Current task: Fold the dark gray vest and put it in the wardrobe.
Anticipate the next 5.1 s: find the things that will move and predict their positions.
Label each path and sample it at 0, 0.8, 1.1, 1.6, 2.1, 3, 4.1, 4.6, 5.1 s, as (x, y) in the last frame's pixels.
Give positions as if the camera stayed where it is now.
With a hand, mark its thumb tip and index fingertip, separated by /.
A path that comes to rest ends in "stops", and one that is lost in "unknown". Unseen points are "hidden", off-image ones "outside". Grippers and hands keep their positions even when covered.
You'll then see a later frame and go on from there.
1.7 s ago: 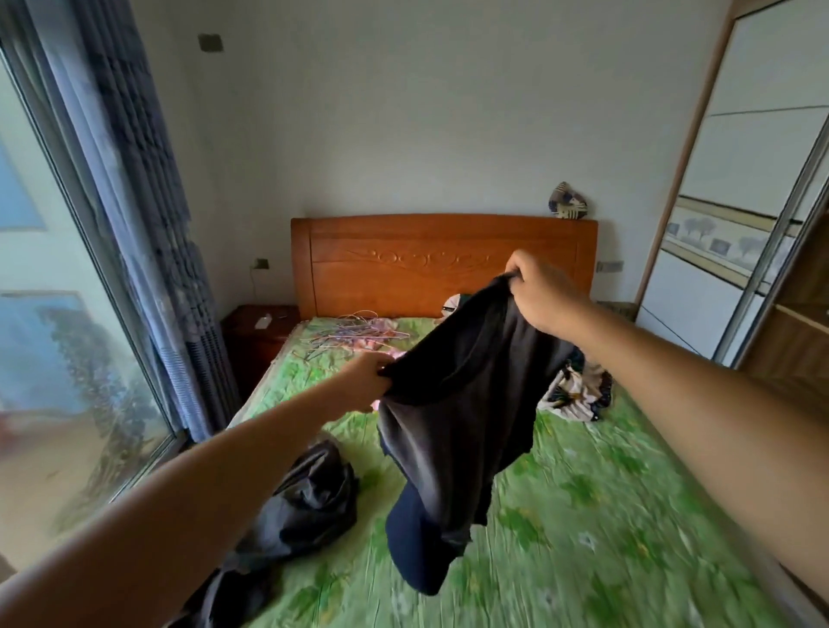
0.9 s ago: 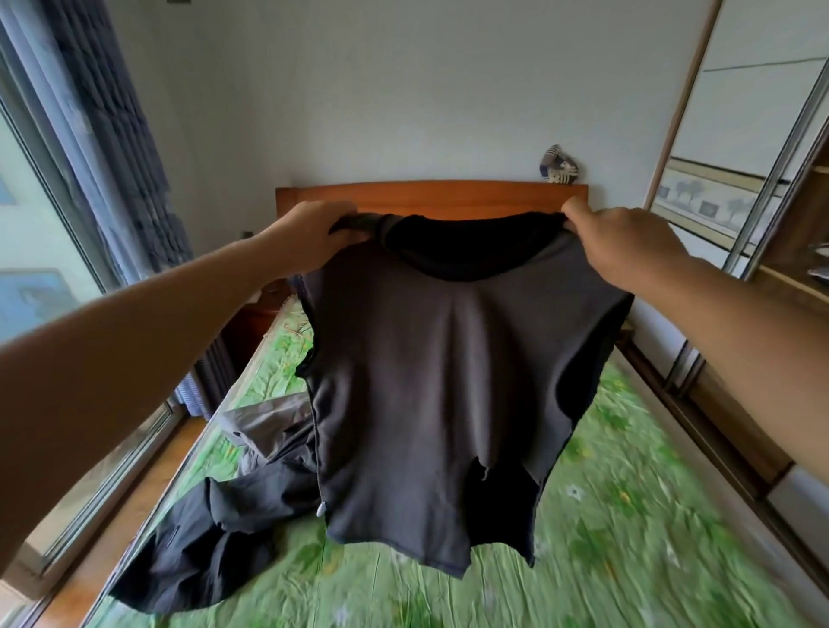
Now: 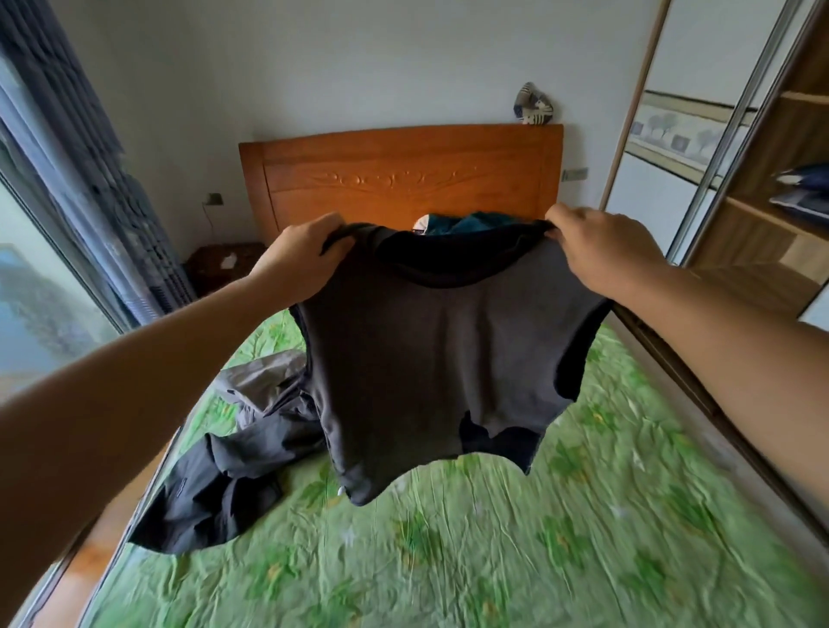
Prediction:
dark gray sleeveless vest: (440, 363) (540, 531) (508, 530) (474, 492) (453, 470) (452, 485) (461, 499) (463, 498) (462, 477)
left hand: (350, 238)/(344, 244) (417, 354)/(411, 349) (418, 395)/(409, 396) (405, 396)/(406, 397) (407, 401)/(393, 380) (395, 446)/(379, 436) (388, 552)/(375, 552) outside (365, 515)/(368, 513)
right hand: (559, 233)/(559, 222) (654, 328)/(632, 314) (578, 371)/(584, 377) (514, 377)/(515, 380) (468, 382)/(475, 371) (487, 431)/(493, 416) (531, 510)/(540, 518) (585, 594)/(587, 597) (553, 476)/(545, 471)

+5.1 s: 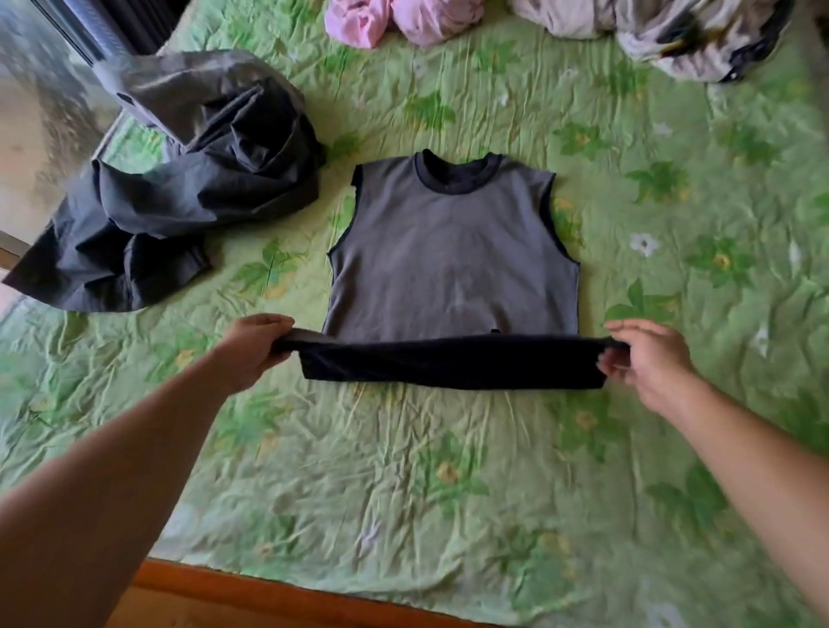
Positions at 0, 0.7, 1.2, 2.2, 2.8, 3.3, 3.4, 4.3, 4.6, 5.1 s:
dark gray sleeveless vest: (453, 304) (452, 283) (451, 308) (452, 275) (450, 272) (449, 266) (450, 260) (455, 256) (455, 256) (455, 342)
left hand: (288, 325)/(293, 322) (361, 362)/(377, 340) (384, 324)/(382, 299) (362, 215)/(357, 211) (354, 203)/(346, 191) (346, 186)/(341, 181) (346, 178)/(340, 173) (414, 316)/(407, 279) (353, 333)/(367, 308) (336, 417)/(350, 400)
right hand: (615, 338)/(605, 328) (520, 373)/(503, 358) (477, 324)/(479, 308) (473, 208)/(482, 203) (533, 231)/(517, 210) (544, 185)/(551, 188) (567, 175)/(571, 177) (465, 323)/(471, 289) (544, 333)/(521, 318) (542, 427)/(511, 409)

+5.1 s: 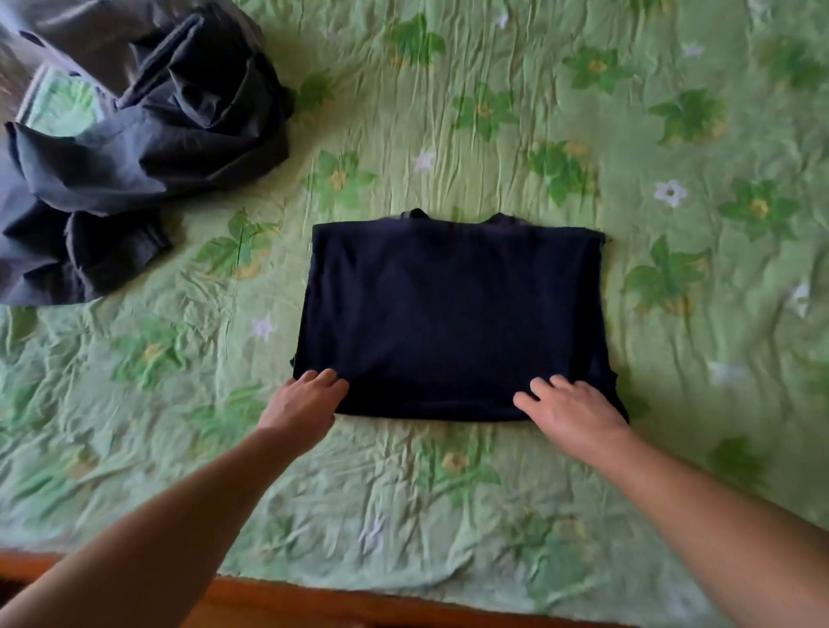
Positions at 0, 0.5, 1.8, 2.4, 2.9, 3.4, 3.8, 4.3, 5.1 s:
dark gray sleeveless vest: (456, 321) (458, 348) (519, 348) (542, 352) (524, 347) (486, 319) (480, 319) (485, 321) hidden
left hand: (327, 413)/(342, 392) (322, 417)/(297, 382) (558, 413)/(530, 401) (528, 415)/(505, 371) (439, 396)/(433, 380) (443, 307)/(423, 265) (437, 316)/(419, 275) (411, 353)/(409, 323) unknown
right hand: (556, 412)/(522, 393) (464, 422)/(439, 384) (554, 255)/(508, 257) (560, 270)/(559, 250) (558, 276)/(571, 267) (496, 306)/(497, 258) (493, 305)/(495, 265) (551, 332)/(542, 311) unknown

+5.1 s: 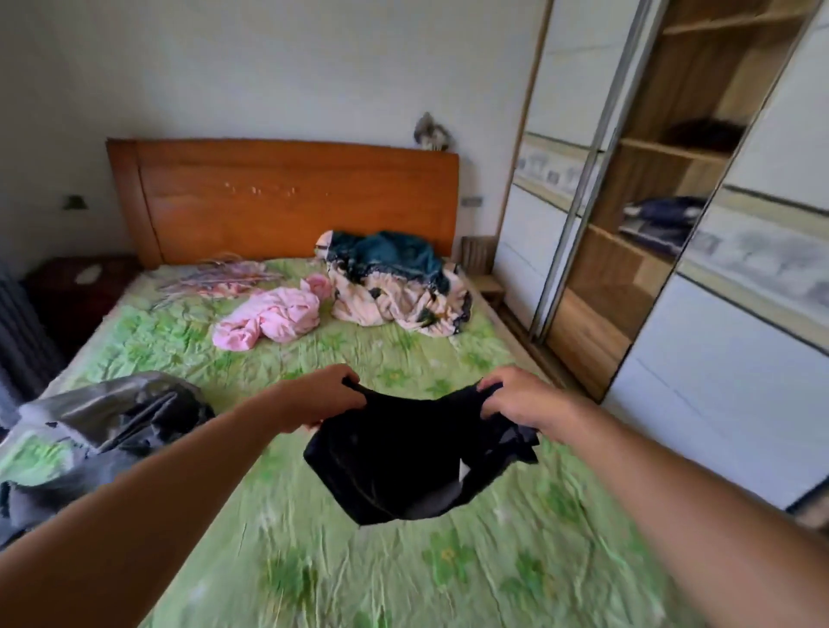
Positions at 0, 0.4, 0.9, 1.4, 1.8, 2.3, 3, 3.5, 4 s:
dark gray sleeveless vest: (417, 451) (715, 367) outside outside outside outside (792, 229) (698, 178) (672, 152)
left hand: (358, 404)/(359, 398) (643, 249)/(626, 267) outside outside outside outside (770, 190)/(758, 197) (683, 148)/(677, 152) (658, 124)/(651, 124)
right hand: (483, 416)/(476, 399) outside unknown

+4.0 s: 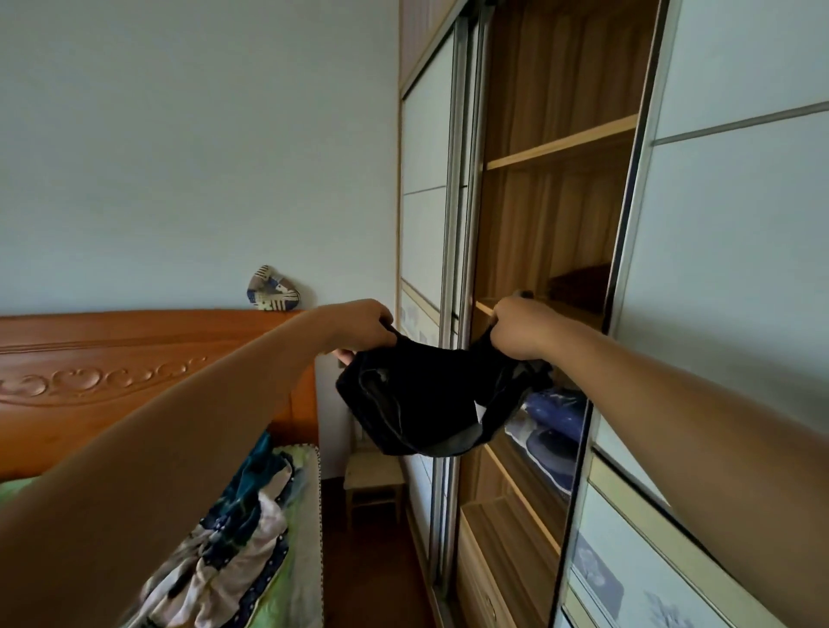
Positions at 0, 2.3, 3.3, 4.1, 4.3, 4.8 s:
dark gray sleeveless vest: (434, 395) (617, 289) (609, 281) (548, 265) stops
left hand: (392, 337)/(393, 332) (606, 256)/(616, 249) (608, 272)/(613, 270) (589, 297)/(590, 301) (582, 304)/(588, 310) (545, 337)/(555, 343)
right hand: (500, 328)/(501, 341) (665, 265)/(698, 259) (628, 289)/(661, 290) (607, 308)/(624, 315) (587, 310)/(604, 319) (490, 361)/(501, 381)

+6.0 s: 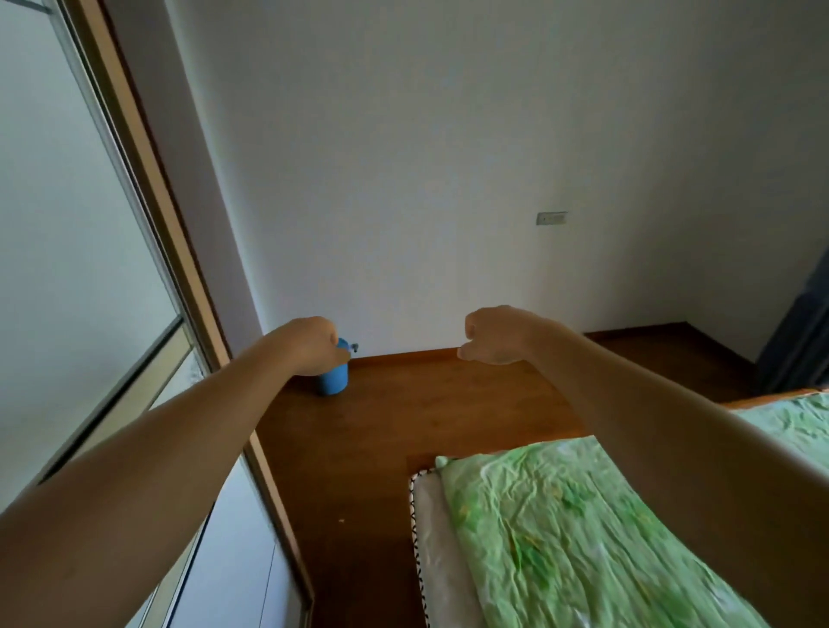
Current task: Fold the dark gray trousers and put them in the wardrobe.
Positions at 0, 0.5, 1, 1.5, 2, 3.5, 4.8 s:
left hand: (348, 350)/(333, 351) (402, 283)/(392, 282) (434, 242)/(430, 241) (447, 231)/(445, 230) (471, 226)/(472, 227) (790, 257)/(801, 261) outside
right hand: (460, 351)/(471, 334) (482, 291)/(492, 289) (499, 255)/(510, 255) (494, 242)/(506, 242) (508, 238)/(517, 244) (789, 279)/(800, 288) outside

